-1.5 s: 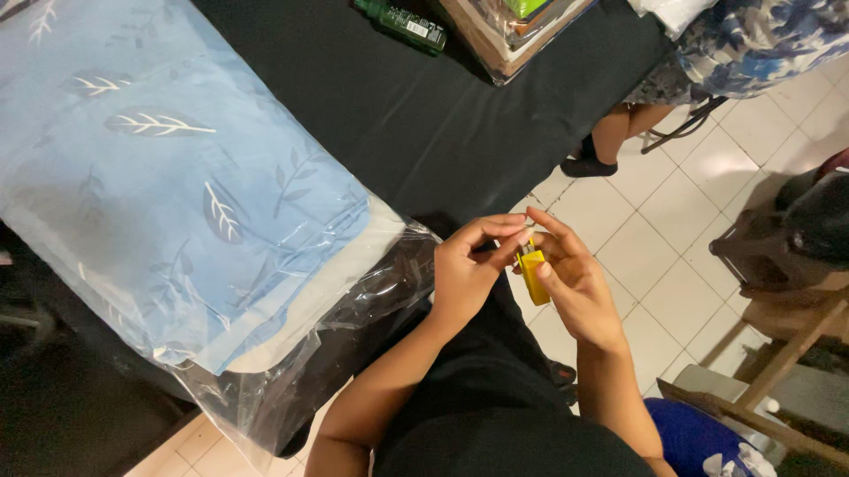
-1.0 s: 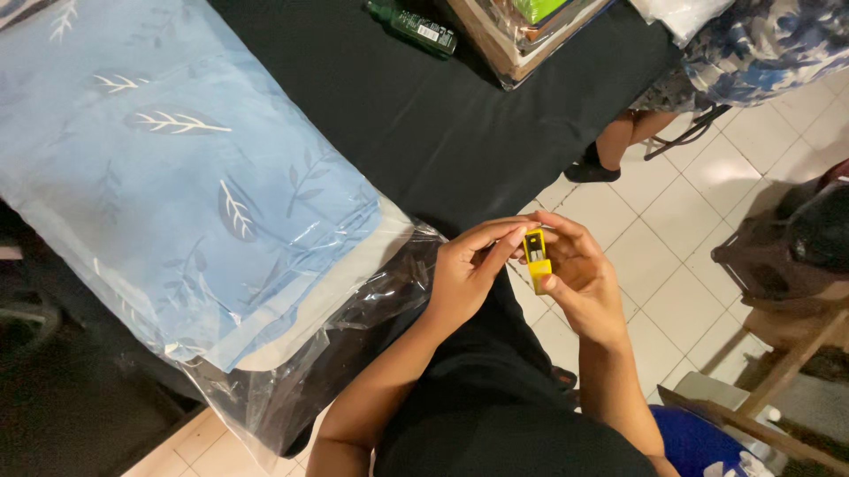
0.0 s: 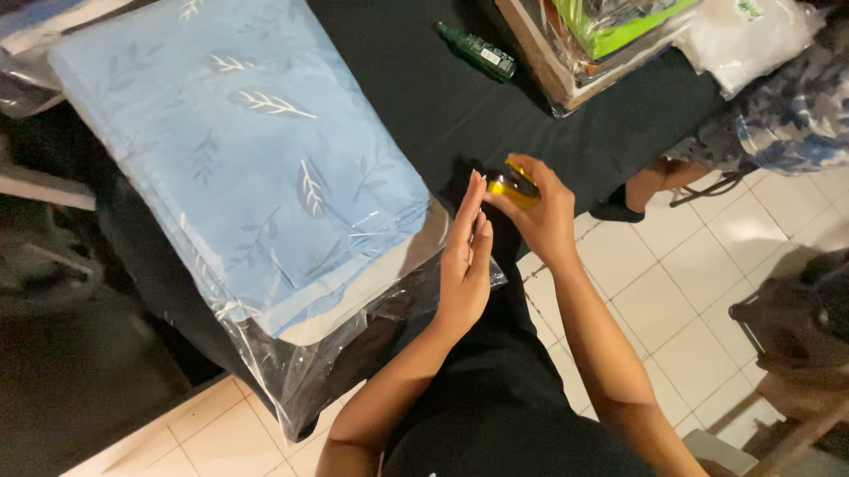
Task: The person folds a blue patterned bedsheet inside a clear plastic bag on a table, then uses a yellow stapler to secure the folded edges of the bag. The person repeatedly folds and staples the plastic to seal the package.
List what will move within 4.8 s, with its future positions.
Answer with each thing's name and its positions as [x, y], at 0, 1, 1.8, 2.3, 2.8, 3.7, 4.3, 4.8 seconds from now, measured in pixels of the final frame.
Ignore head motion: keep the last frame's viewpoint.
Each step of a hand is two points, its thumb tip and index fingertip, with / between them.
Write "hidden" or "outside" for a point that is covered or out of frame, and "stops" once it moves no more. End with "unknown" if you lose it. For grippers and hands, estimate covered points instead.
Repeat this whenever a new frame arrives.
yellow stapler: [511, 187] [503, 139] stops
blue bedsheet in clear plastic bag: [259, 159] [270, 153] [270, 165] [279, 165] [293, 174] stops
left hand: [490, 225]/[482, 179] [333, 251]/[304, 223] [360, 291]/[331, 258] [389, 326]/[356, 282] [356, 330]/[363, 303] [375, 333]/[361, 316] [340, 370]/[341, 354] [310, 389]/[313, 363]
right hand: [492, 191]/[516, 156] [348, 241]/[328, 191] [391, 324]/[358, 274] [402, 296]/[383, 288] [424, 292]/[407, 292] [424, 298]/[410, 296] [442, 294]/[416, 294] [445, 292]/[418, 294]

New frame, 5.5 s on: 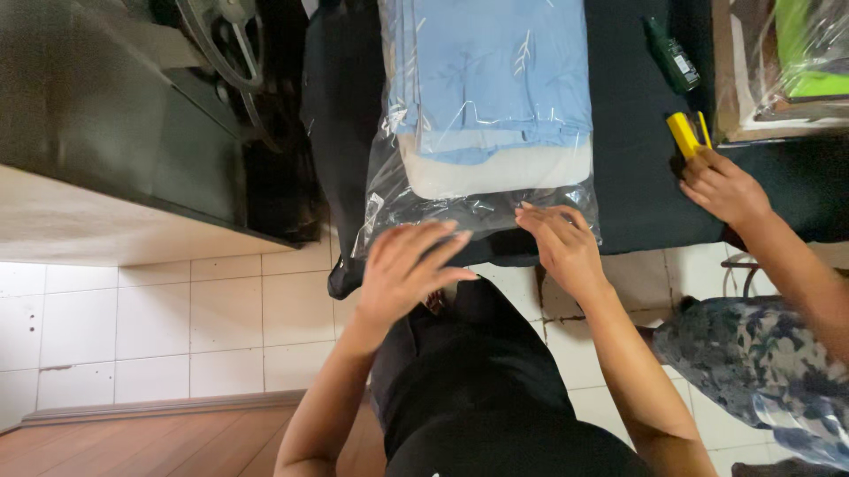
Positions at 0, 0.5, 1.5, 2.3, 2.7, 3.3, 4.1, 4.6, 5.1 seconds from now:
blue bedsheet in clear plastic bag: [488, 72] [488, 68] [485, 74] [486, 75] [487, 79] [488, 79] [488, 63] [478, 44] [478, 44]
left hand: [473, 276]/[463, 235] [464, 224]/[475, 202] [464, 219]/[464, 209] [463, 218]/[466, 196] [446, 239]/[466, 227] [438, 237]/[460, 223] [461, 234]/[452, 221] [562, 247]/[577, 203] [597, 264]/[620, 228]
right hand: [534, 225]/[523, 215] [528, 235]/[530, 214] [534, 222]/[527, 213] [522, 225]/[524, 195] [535, 238]/[529, 227] [540, 242]/[535, 229] [535, 229]/[532, 215] [581, 249]/[606, 220] [609, 268]/[641, 242]

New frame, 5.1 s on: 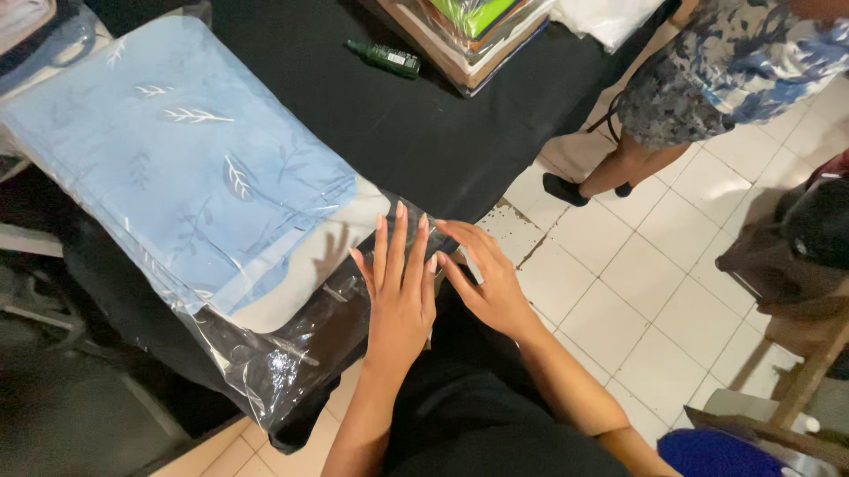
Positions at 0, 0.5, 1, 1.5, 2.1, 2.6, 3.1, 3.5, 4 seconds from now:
left hand: [432, 264]/[423, 226] [365, 254]/[339, 212] [191, 129]/[139, 101] [203, 149]/[156, 123] [207, 146]/[161, 120] [208, 149]/[175, 113] [199, 154]/[163, 117] [209, 169]/[169, 124] [210, 167]/[174, 123]
right hand: [442, 260]/[442, 226] [403, 253]/[400, 210] [242, 170]/[231, 112] [253, 183]/[243, 131] [256, 176]/[246, 126] [264, 172]/[252, 123] [219, 96]/[205, 34] [189, 126]/[161, 95] [189, 121]/[161, 93]

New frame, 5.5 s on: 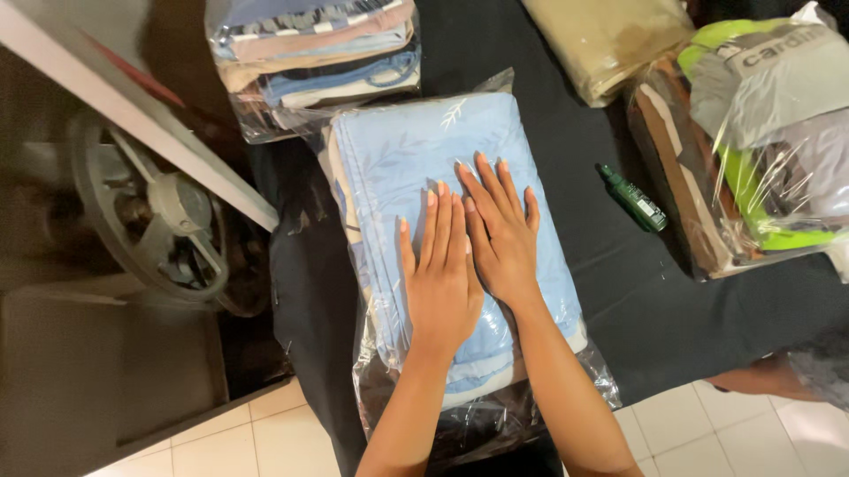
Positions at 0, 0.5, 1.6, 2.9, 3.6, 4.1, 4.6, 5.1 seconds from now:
blue bedsheet in clear plastic bag: [454, 245] [454, 245] [463, 255] [502, 226] [540, 218] [538, 235] stops
left hand: [461, 251]/[453, 201] [441, 235]/[434, 189] [473, 406]/[364, 316] [460, 339]/[399, 275] [484, 327]/[435, 248] [433, 387]/[391, 312] [400, 363]/[402, 332] [364, 365]/[371, 343]
right hand: [471, 207]/[463, 170] [464, 193]/[458, 155] [534, 390]/[573, 270] [528, 343]/[589, 293] [550, 331]/[626, 278] [552, 402]/[630, 341] [580, 392]/[606, 371] [601, 399]/[613, 387]

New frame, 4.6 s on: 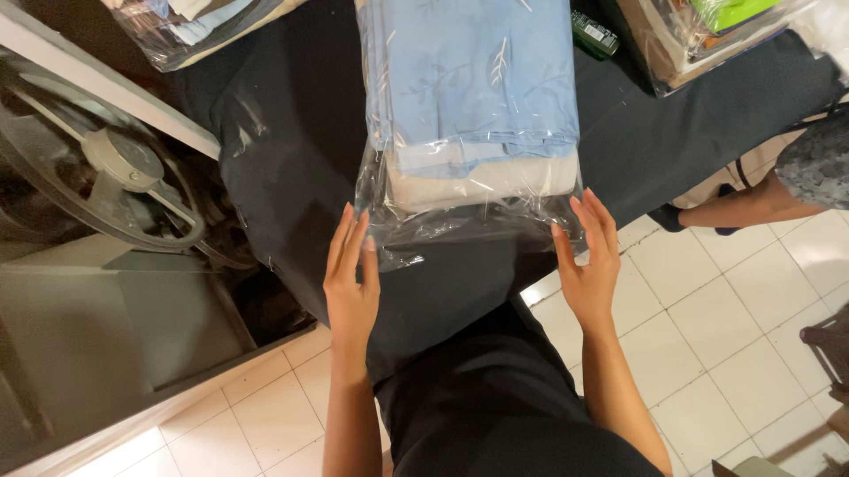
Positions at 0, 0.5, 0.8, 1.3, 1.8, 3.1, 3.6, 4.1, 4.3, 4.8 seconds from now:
left hand: [371, 242]/[362, 212] [338, 255]/[337, 231] [330, 252]/[329, 232] [331, 252]/[323, 260] [331, 259]/[321, 267] [336, 267]/[326, 258] [343, 268]/[332, 270] [340, 268]/[335, 268] [341, 277]/[337, 277] [433, 271]/[426, 249]
right hand: [553, 229]/[572, 199] [576, 230]/[584, 214] [591, 230]/[598, 216] [586, 237]/[596, 222] [595, 245]/[600, 238] [583, 248]/[590, 237] [574, 243]/[582, 226] [602, 241]/[603, 230] [607, 242]/[605, 233] [593, 223]/[626, 188]

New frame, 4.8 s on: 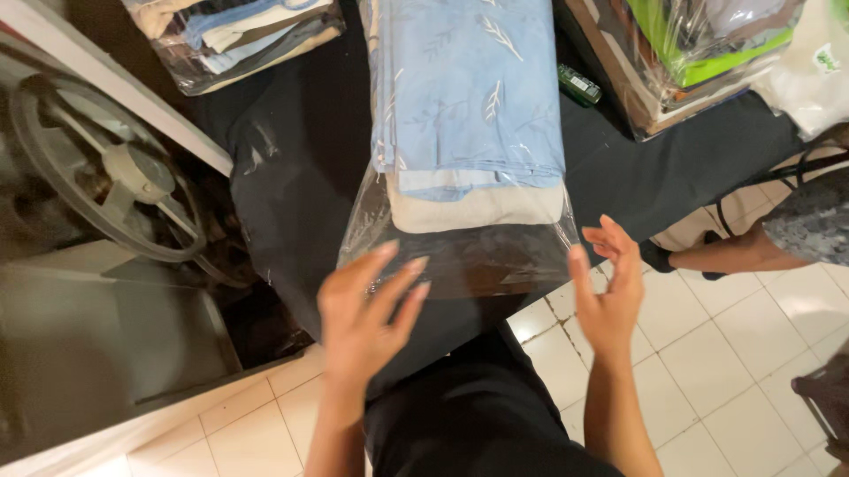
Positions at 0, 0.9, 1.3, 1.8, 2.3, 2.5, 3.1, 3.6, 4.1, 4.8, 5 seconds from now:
blue bedsheet in clear plastic bag: [464, 99] [464, 99] [464, 99] [466, 95] [465, 97] [464, 99] [463, 104] [466, 104] [462, 100] [453, 51] [450, 32]
left hand: [423, 288]/[417, 265] [418, 259]/[459, 221] [480, 284]/[471, 222] [479, 144]/[462, 95] [462, 167]/[448, 126] [463, 169]/[449, 128] [464, 174]/[450, 134] [463, 178]/[451, 139] [464, 182]/[452, 146] [458, 144]/[446, 109] [456, 124]/[441, 90]
right hand: [574, 250]/[604, 219] [487, 269]/[495, 230] [487, 268]/[511, 221] [483, 136]/[503, 87] [472, 152]/[489, 109] [472, 154]/[489, 110] [475, 157]/[491, 115] [477, 161]/[492, 123] [483, 165]/[495, 128] [479, 128]/[488, 92] [474, 106]/[483, 69]

